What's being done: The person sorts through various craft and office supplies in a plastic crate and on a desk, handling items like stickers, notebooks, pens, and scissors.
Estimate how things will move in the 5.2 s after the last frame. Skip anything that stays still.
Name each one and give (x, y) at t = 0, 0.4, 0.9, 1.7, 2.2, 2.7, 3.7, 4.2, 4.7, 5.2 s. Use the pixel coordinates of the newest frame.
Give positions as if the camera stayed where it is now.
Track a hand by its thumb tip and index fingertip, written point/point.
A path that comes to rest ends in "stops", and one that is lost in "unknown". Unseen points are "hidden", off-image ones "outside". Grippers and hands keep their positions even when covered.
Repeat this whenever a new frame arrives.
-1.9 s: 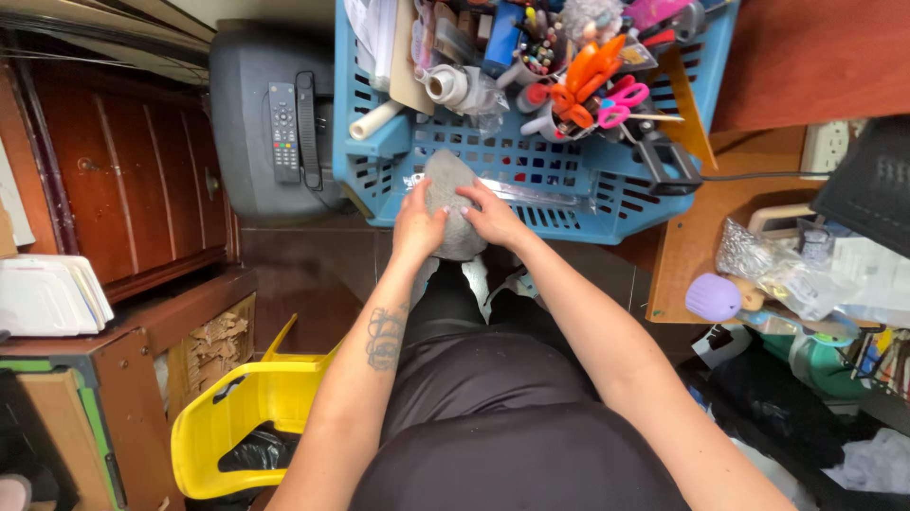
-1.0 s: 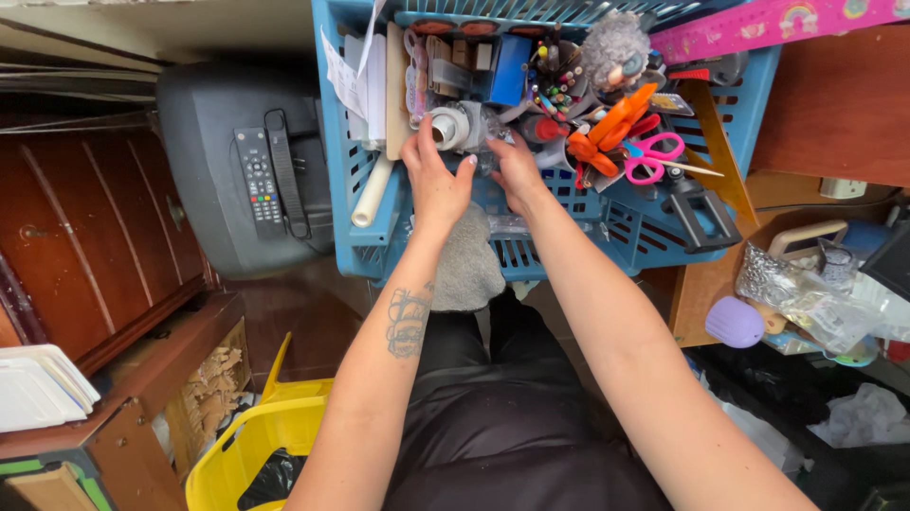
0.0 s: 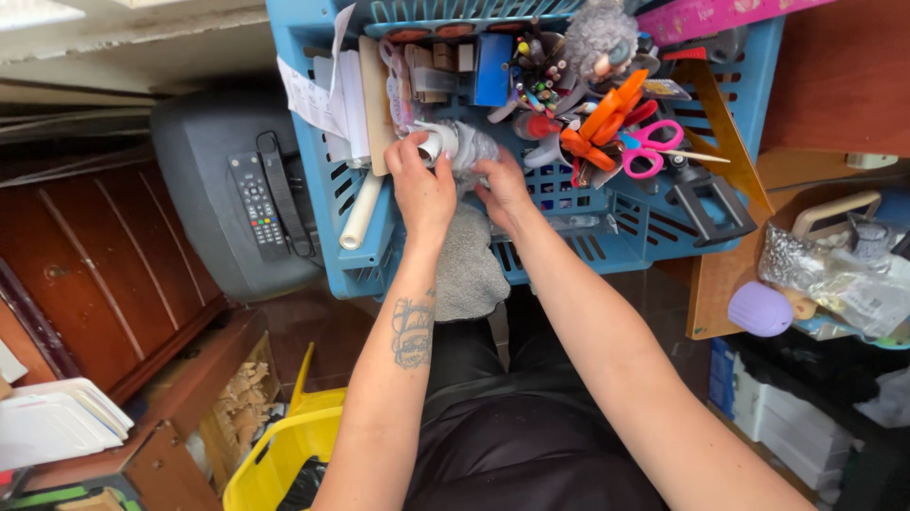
white rolls in clear plastic wrap: (454, 148) (467, 152) (511, 184) (783, 250) (790, 213) (826, 210) (749, 229) stops
left hand: (446, 155)/(423, 136) (461, 160)/(434, 149) (521, 200)/(483, 163) (789, 288)/(808, 217) (810, 247)/(832, 200) (813, 234)/(843, 183) (809, 244)/(817, 174) (628, 238)/(597, 189) (433, 159)/(377, 125) (427, 133)/(371, 91)
right hand: (476, 166)/(479, 142) (484, 172)/(486, 136) (518, 191)/(513, 146) (745, 239)/(729, 219) (733, 225)/(735, 217) (763, 250)/(767, 214) (847, 248)/(860, 233) (695, 248)/(690, 227) (456, 146)/(458, 128) (400, 67)/outside

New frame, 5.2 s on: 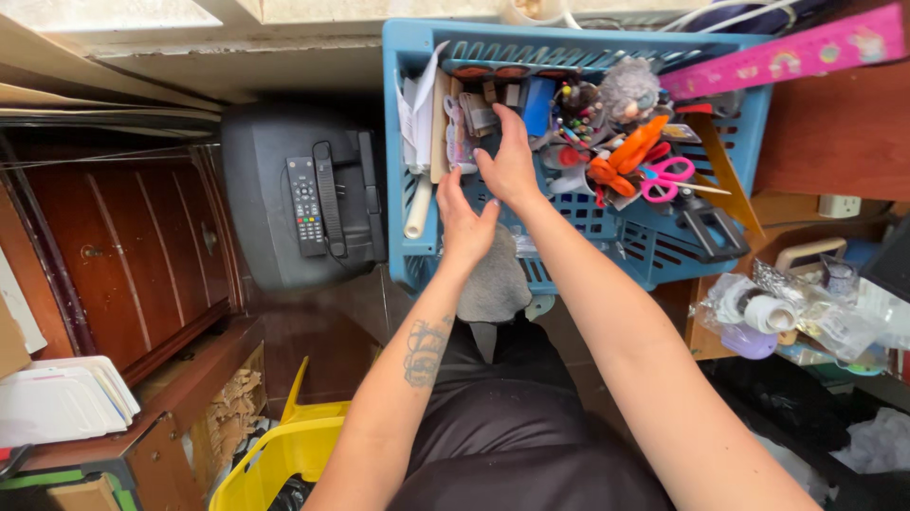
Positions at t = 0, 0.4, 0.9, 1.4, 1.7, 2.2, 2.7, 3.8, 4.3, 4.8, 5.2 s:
stack of notebooks and papers: (435, 122) (435, 122) (435, 122) (435, 122) (435, 122) (435, 122) (447, 131) (473, 139) (495, 186) (486, 194) (489, 196)
left hand: (494, 204)/(454, 168) (494, 198)/(452, 160) (497, 198)/(449, 161) (498, 200)/(453, 162) (499, 203)/(445, 180) (487, 194)/(413, 182) (476, 182)/(433, 159) (488, 192)/(461, 143) (509, 254)/(473, 198) (501, 240)/(465, 204) (508, 241)/(469, 200)
right hand: (479, 152)/(498, 104) (477, 125)/(509, 81) (478, 122)/(495, 92) (478, 124)/(479, 84) (481, 117)/(482, 89) (484, 158)/(480, 127) (473, 154)/(477, 123) (486, 173)/(492, 150) (504, 230)/(510, 203) (516, 222)/(522, 198) (511, 234)/(514, 204)

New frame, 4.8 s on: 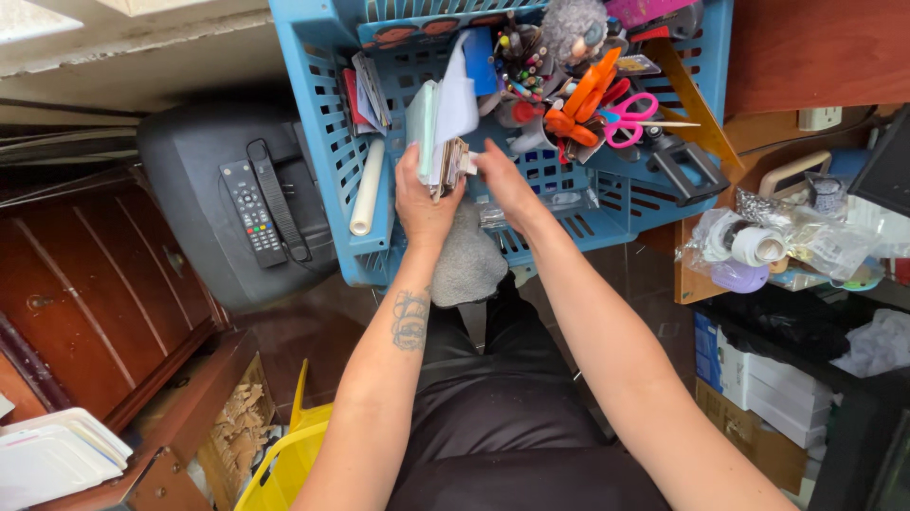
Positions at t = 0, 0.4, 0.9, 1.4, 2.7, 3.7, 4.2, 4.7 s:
stack of notebooks and papers: (439, 135) (443, 137) (440, 123) (457, 140) (708, 251) (838, 309) outside outside
yellow Stitch sticky-note booklet: (451, 166) (455, 164) (458, 153) (481, 175) (712, 276) (854, 335) outside outside
small purple spiral notebook: hidden hidden (450, 153) hidden (715, 340) (858, 392) outside outside
left hand: (462, 180)/(414, 145) (469, 181)/(418, 142) (469, 173)/(421, 135) (488, 190)/(459, 161) (699, 280)/(686, 234) (828, 327)/(816, 288) outside outside
right hand: (477, 161)/(482, 136) (474, 175)/(473, 143) (471, 173)/(471, 133) (516, 205)/(513, 154) (804, 282)/(817, 223) outside outside outside

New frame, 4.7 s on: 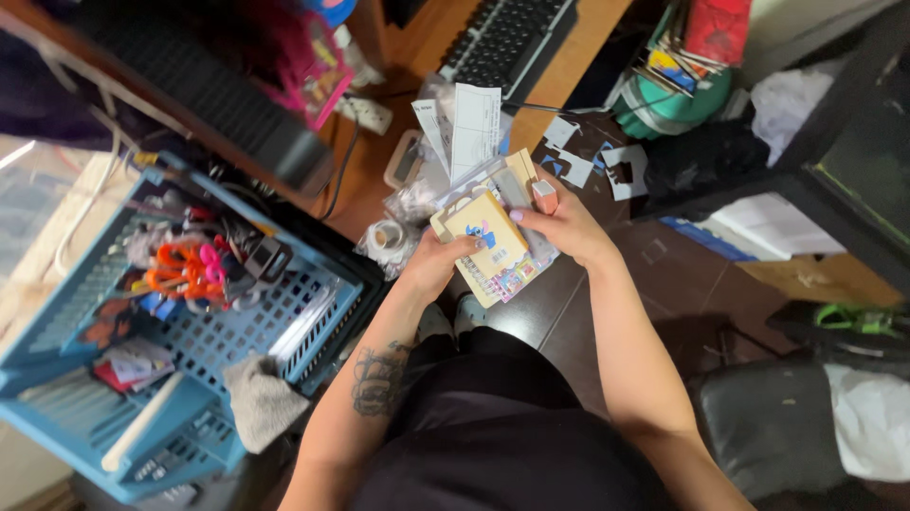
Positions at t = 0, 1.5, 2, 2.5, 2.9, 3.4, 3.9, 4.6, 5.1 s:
stack of notebooks and papers: (492, 224) (673, 13) outside (643, 2) stops
yellow Stitch sticky-note booklet: (486, 238) (602, 64) (588, 31) (570, 44) (567, 42) (573, 63) (592, 47) (591, 61) (592, 62)
small purple spiral notebook: (512, 274) (673, 33) (662, 10) (617, 24) stops
small orange and white box: (545, 196) (648, 42) (631, 35) (607, 47) (601, 50) (601, 17) (602, 4) (606, 6) (596, 27)
left hand: (478, 243)/(480, 217) (603, 54)/(567, 56) (604, 48)/(574, 19) (585, 60)/(553, 30) (587, 55)/(543, 36) (567, 67)/(571, 62) (581, 63)/(592, 36) (588, 74)/(593, 54) (591, 75)/(593, 57)
right hand: (515, 219)/(516, 160) (629, 70)/(641, 47) (602, 58)/(623, 43) (580, 76)/(613, 49) (584, 76)/(607, 54) (593, 53)/(603, 17) (586, 9)/outside (603, 15)/outside (601, 44)/(588, 17)

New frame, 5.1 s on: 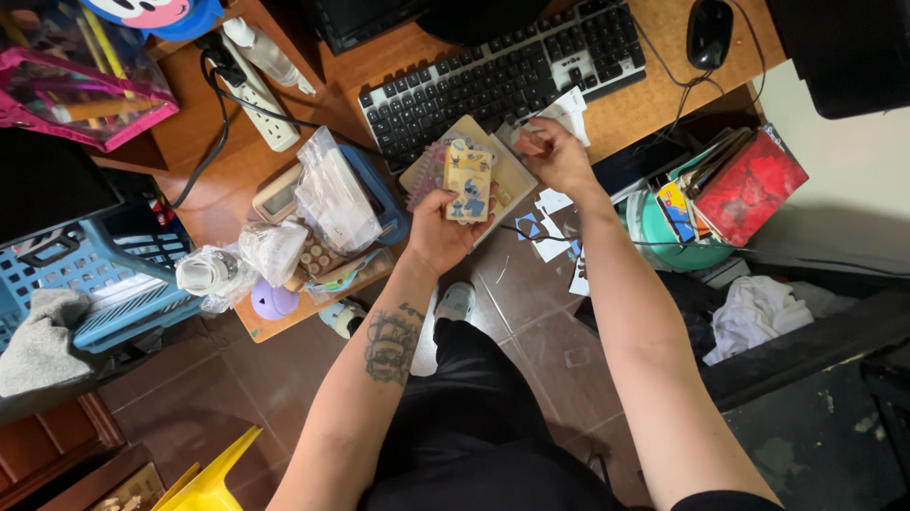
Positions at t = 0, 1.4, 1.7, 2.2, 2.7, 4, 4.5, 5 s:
yellow Stitch sticky-note booklet: (468, 182) (534, 214) (547, 260) (501, 251) (488, 240) (511, 253) stops
small orange and white box: (529, 143) (520, 184) stops
left hand: (452, 195)/(478, 177) (533, 278)/(512, 185) (519, 288)/(547, 221) (458, 233)/(482, 223) (441, 246)/(432, 162) (427, 207)/(467, 208) (440, 228)/(449, 194) (447, 237)/(454, 201)
right hand: (531, 162)/(534, 126) (551, 236)/(550, 219) (578, 274)/(567, 256) (538, 294)/(563, 289) (537, 301)/(547, 257) (528, 278)/(541, 259) (528, 277)/(548, 262) (519, 273)/(552, 266)

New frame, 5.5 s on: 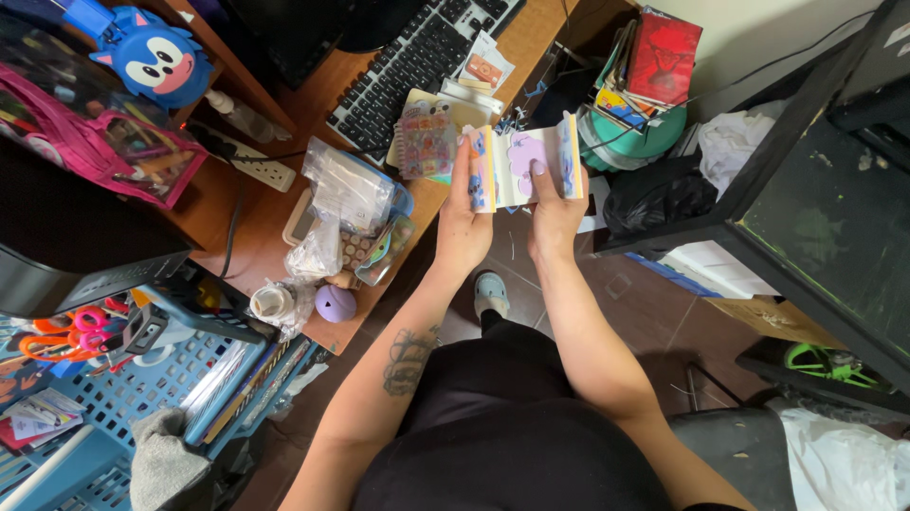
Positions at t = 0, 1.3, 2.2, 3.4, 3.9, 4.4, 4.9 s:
yellow Stitch sticky-note booklet: (522, 166) (512, 178) (522, 191) (430, 165) (463, 166) (461, 162) (478, 153)
small purple spiral notebook: (425, 139) (425, 139) (446, 164) (383, 151) (398, 156) (398, 152) (412, 137)
left hand: (489, 195)/(462, 138) (514, 214)/(489, 168) (478, 198)/(422, 161) (366, 167)/(351, 124) (372, 171)/(362, 133) (377, 168)/(366, 128) (397, 158)/(395, 108)
right hand: (534, 169)/(557, 152) (524, 191)/(529, 160) (533, 196)/(538, 179) (432, 176)/(448, 158) (465, 178)/(482, 162) (472, 165)/(459, 158) (484, 160)/(467, 159)

